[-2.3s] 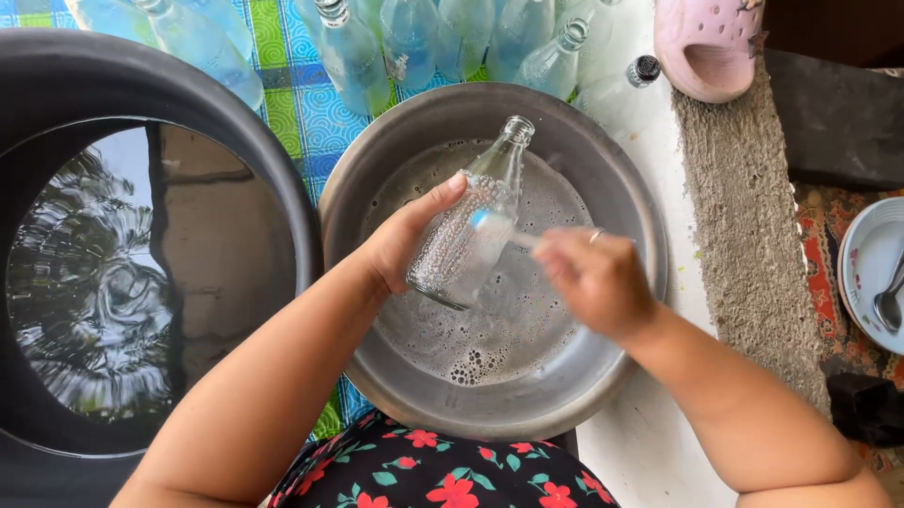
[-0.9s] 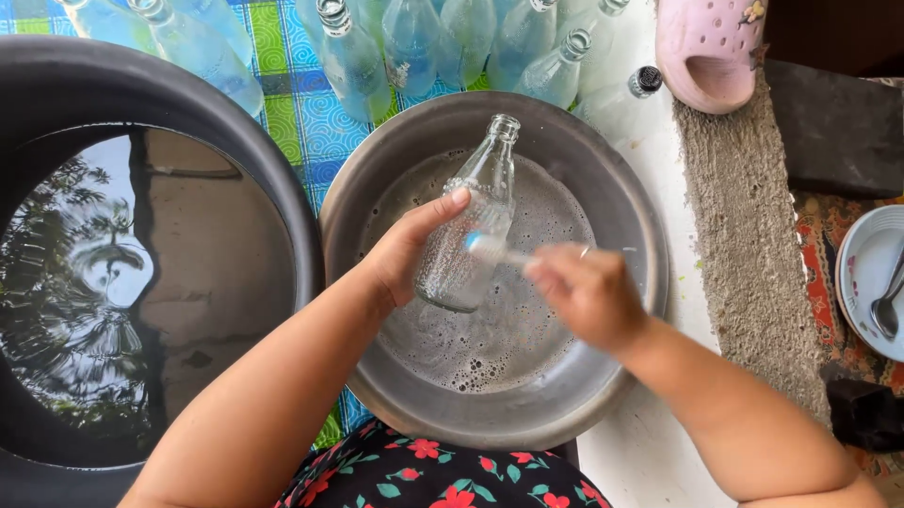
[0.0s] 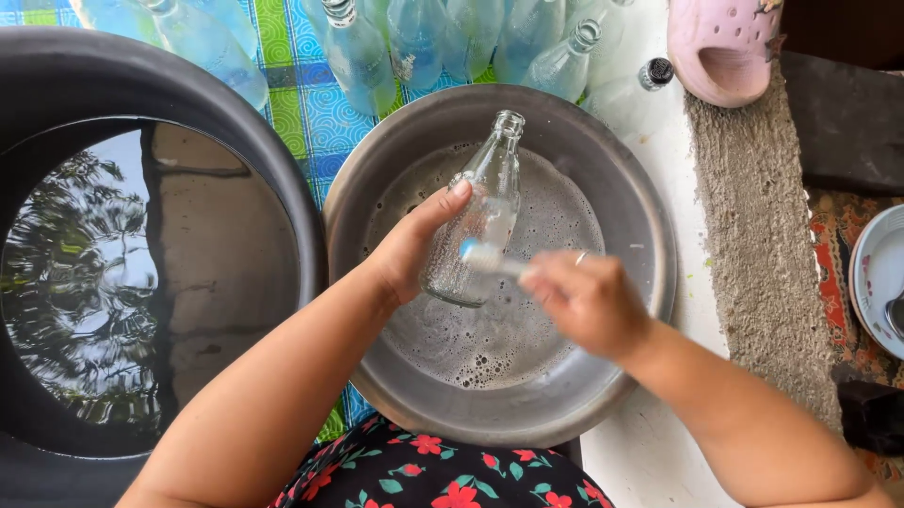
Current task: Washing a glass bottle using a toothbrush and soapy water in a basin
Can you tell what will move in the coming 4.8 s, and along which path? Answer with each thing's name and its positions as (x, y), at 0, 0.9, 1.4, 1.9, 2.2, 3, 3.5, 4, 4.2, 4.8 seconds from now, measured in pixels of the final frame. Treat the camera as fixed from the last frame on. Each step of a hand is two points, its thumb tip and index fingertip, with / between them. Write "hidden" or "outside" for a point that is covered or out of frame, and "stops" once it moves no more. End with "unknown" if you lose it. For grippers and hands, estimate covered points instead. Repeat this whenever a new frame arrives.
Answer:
white toothbrush with blue bristles: (517, 268) (516, 268) (541, 232) (497, 304) (520, 267) (504, 303) (528, 246) (530, 246) (517, 273) (516, 275)
left hand: (467, 186)/(482, 194) (463, 193)/(479, 185) (458, 184)/(484, 196) (469, 187)/(481, 193) (469, 180)/(484, 190) (465, 188)/(484, 216) (461, 190)/(481, 214) (473, 194)/(479, 214) (475, 200)/(486, 218) (472, 193)/(476, 201)
right hand: (529, 280)/(533, 279) (527, 276)/(531, 266) (555, 246)/(552, 244) (513, 308)/(518, 300) (528, 277)/(528, 281) (514, 310)/(516, 303) (535, 261)/(540, 263) (533, 264)/(538, 260) (524, 285)/(528, 288) (521, 285)/(525, 293)

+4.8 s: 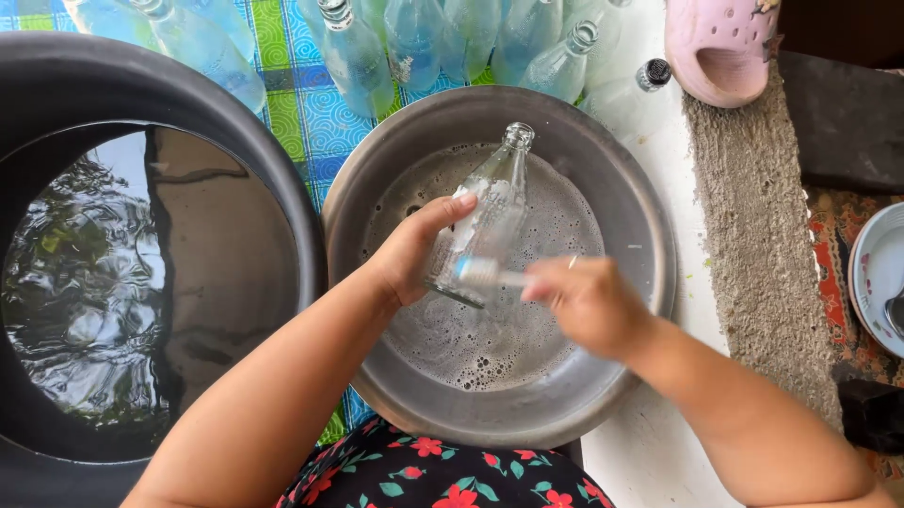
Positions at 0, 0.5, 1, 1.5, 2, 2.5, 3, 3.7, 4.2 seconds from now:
white toothbrush with blue bristles: (514, 278) (517, 276) (545, 230) (520, 270) (511, 278) (537, 240) (528, 255) (536, 238) (506, 301)
right hand: (519, 288)/(523, 297) (526, 287)/(528, 292) (552, 247)/(552, 250) (523, 282)/(529, 288) (520, 289)/(528, 293) (544, 252)/(547, 262) (533, 266)/(537, 276) (533, 249)/(539, 260) (511, 306)/(514, 305)

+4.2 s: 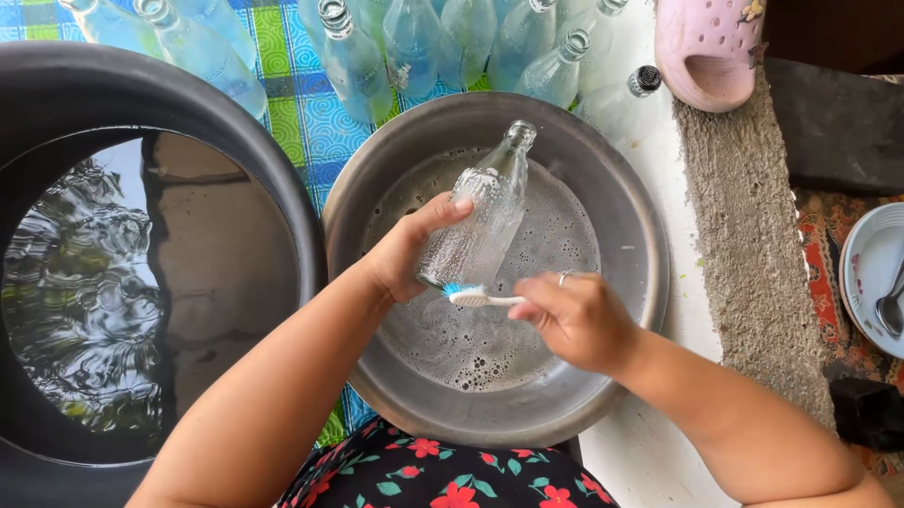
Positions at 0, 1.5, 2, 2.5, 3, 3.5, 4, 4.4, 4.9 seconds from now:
white toothbrush with blue bristles: (504, 301) (543, 236) (578, 191) (546, 227) (508, 295) (531, 253) (545, 235) (545, 232) (514, 284)
left hand: (463, 203)/(480, 196) (486, 241)/(465, 184) (477, 229)/(460, 172) (474, 207)/(480, 199) (459, 205)/(469, 212) (465, 202)/(480, 219) (467, 205)/(480, 222) (465, 203)/(479, 223) (460, 199)/(478, 219)
right hand: (509, 305)/(513, 305) (554, 246)/(551, 247) (592, 211)/(582, 203) (560, 240)/(549, 226) (529, 291)/(514, 286) (548, 261)/(545, 263) (559, 250)/(552, 244) (558, 247)/(552, 241) (531, 294)/(527, 290)

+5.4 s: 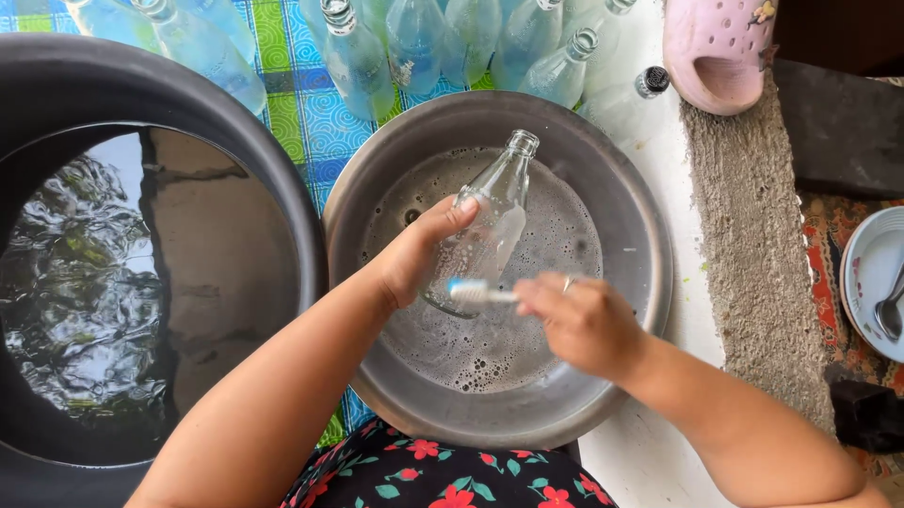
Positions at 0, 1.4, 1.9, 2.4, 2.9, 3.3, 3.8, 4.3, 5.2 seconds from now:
white toothbrush with blue bristles: (506, 296) (529, 261) (511, 295) (517, 278) (528, 259) (537, 244) (553, 227) (525, 274) (525, 269)
left hand: (476, 201)/(488, 201) (474, 198)/(489, 204) (469, 191)/(488, 205) (471, 191)/(493, 215) (471, 192)/(495, 222) (479, 204)/(495, 208) (477, 199)/(492, 203) (470, 193)/(487, 214) (470, 190)/(489, 213)
right hand: (528, 297)/(520, 294) (547, 272)/(543, 265) (529, 298)/(525, 287) (536, 287)/(531, 285) (549, 267)/(544, 266) (554, 252)/(552, 250) (562, 242)/(563, 239) (542, 276)/(542, 282) (543, 276)/(540, 282)

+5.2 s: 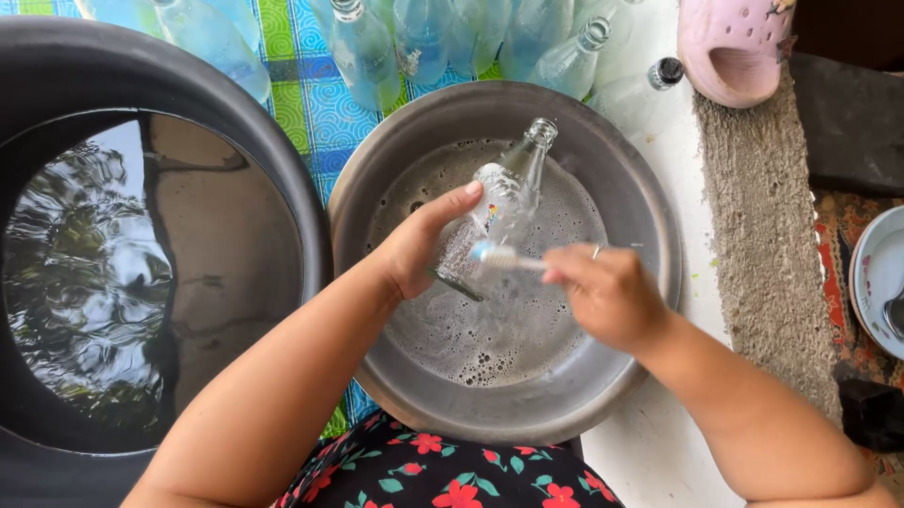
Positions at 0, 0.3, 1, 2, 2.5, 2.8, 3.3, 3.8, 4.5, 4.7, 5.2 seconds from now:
white toothbrush with blue bristles: (530, 262) (514, 284) (513, 278) (547, 224) (507, 292) (536, 240) (512, 293) (528, 255) (516, 290) (546, 239) (510, 300)
left hand: (476, 182)/(494, 206) (481, 187)/(499, 203) (469, 196)/(488, 199) (488, 204)/(495, 200) (477, 195)/(486, 185) (476, 196)/(490, 185) (476, 197)/(490, 194) (480, 202)/(486, 199) (481, 204)/(491, 211) (481, 204)/(497, 208) (476, 201)/(490, 204)
right hand: (548, 270)/(545, 276) (528, 288)/(524, 283) (530, 283)/(529, 288) (560, 240)/(556, 241) (522, 300)/(520, 293) (547, 256)/(548, 257) (524, 297)/(519, 289) (548, 262)/(538, 265) (533, 293)/(534, 293) (560, 252)/(553, 255) (526, 303)/(520, 298)

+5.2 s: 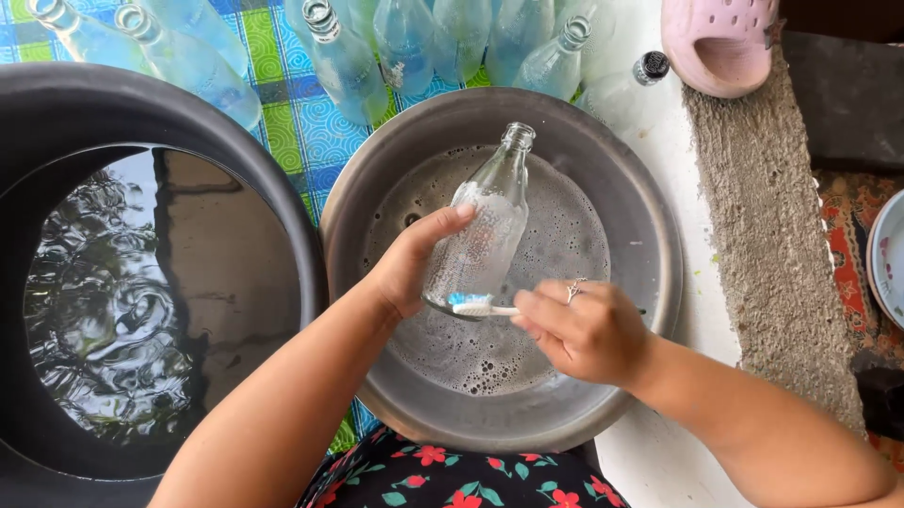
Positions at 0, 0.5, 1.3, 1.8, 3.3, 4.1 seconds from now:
white toothbrush with blue bristles: (507, 310) (523, 274) (541, 244) (520, 283) (530, 262) (530, 257)
right hand: (523, 313)/(517, 307) (542, 279)/(535, 281) (553, 256)/(544, 257) (531, 289)/(523, 291) (543, 271)/(537, 269) (540, 271)/(537, 257)

